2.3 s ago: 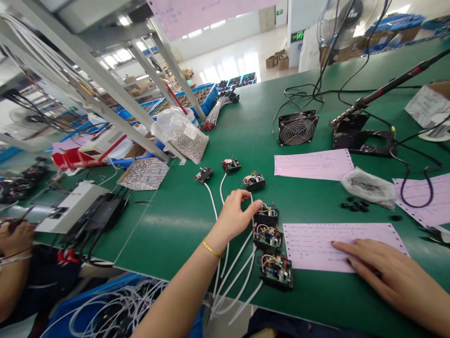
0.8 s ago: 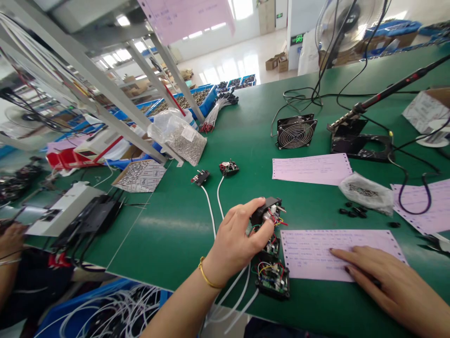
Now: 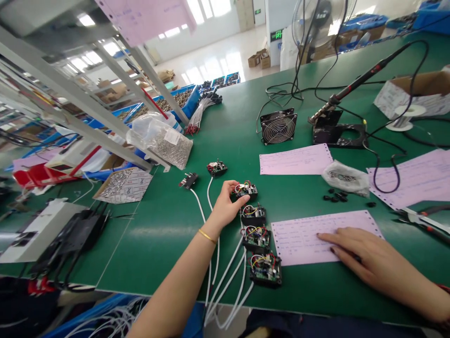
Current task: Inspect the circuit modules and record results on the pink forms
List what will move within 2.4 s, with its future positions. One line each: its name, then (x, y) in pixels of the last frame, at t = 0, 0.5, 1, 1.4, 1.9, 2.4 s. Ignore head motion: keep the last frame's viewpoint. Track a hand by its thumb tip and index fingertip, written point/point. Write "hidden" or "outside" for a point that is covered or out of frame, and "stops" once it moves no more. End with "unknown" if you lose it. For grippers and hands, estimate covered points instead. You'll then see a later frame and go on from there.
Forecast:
left hand: (246, 193)/(239, 185) (271, 289)/(280, 251) (262, 256)/(271, 232) (263, 255)/(272, 231) (266, 258)/(271, 230) (267, 259)/(263, 220)

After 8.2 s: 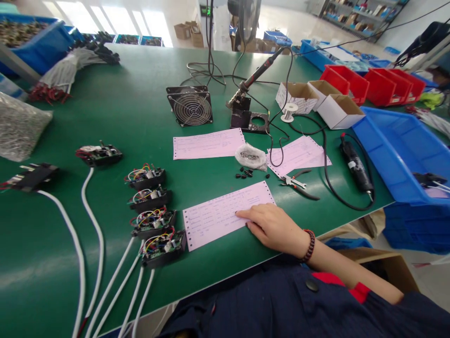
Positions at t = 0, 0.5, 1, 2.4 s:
bunch of circuit modules with white cables: (155, 223) (155, 223) (155, 223) (131, 195)
right hand: (248, 224)/(237, 217) (248, 229)/(238, 218) (250, 225)/(241, 216) (111, 255)/(122, 249)

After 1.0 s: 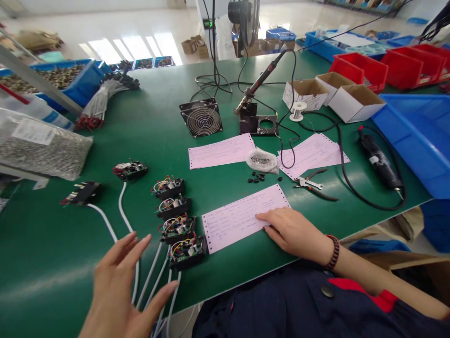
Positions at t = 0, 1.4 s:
bunch of circuit modules with white cables: (179, 228) (159, 204)
left hand: (169, 280)/(146, 237) (157, 226)/(180, 227)
right hand: (266, 228)/(257, 219) (147, 257)/(156, 252)

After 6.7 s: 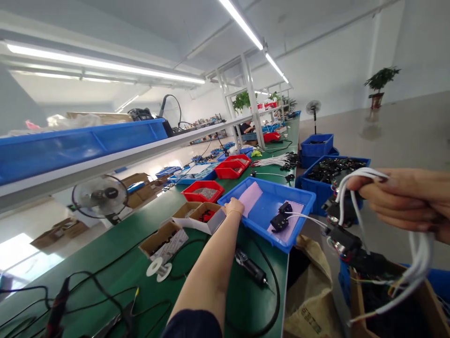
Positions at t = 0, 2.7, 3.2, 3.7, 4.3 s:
bunch of circuit modules with white cables: (345, 230) (241, 204) hidden hidden hidden
right hand: (372, 180)/(360, 194) (243, 204)/(245, 201) unknown

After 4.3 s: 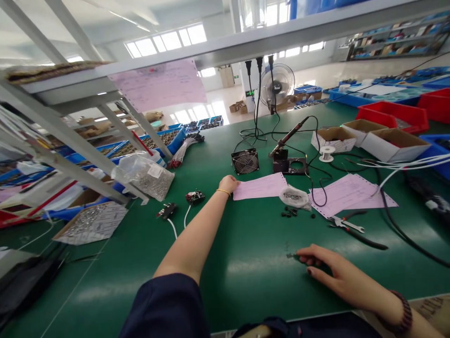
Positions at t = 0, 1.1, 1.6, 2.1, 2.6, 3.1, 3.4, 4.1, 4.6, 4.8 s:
pink paper form: (260, 187) (250, 168) (254, 187) (254, 189) (252, 188) (250, 187) (250, 185) (277, 266) stops
pink paper form: hidden hidden hidden hidden (270, 184) (271, 184) (255, 191) stops
left hand: (239, 181)/(235, 182) (226, 165)/(227, 163) (231, 183)/(232, 184) (235, 189)/(229, 187) (237, 194)/(233, 190) (239, 194)/(235, 191) (240, 189)/(236, 188) (256, 253)/(257, 246) (200, 202)/(189, 191) (203, 202)/(196, 192)
right hand: (307, 268)/(295, 257) (305, 270)/(294, 257) (305, 271)/(295, 258) (305, 272)/(295, 259) (306, 272)/(295, 259) (304, 271)/(294, 258) (305, 271)/(294, 258) (299, 296)/(278, 273) (297, 288)/(279, 268) (296, 287)/(280, 269)

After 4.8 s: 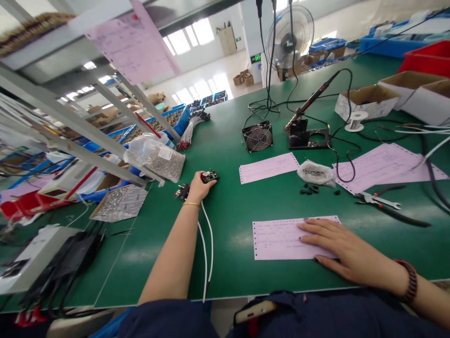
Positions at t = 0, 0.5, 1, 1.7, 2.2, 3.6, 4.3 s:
black plug module with white cable: (182, 192) (182, 192) (182, 192) (182, 192) (182, 192) (277, 234) (279, 239)
left hand: (216, 181)/(208, 171) (217, 186)/(211, 173) (218, 186)/(211, 174) (219, 186)/(210, 173) (220, 184)/(211, 172) (285, 247)/(277, 222) (289, 252)/(277, 226)

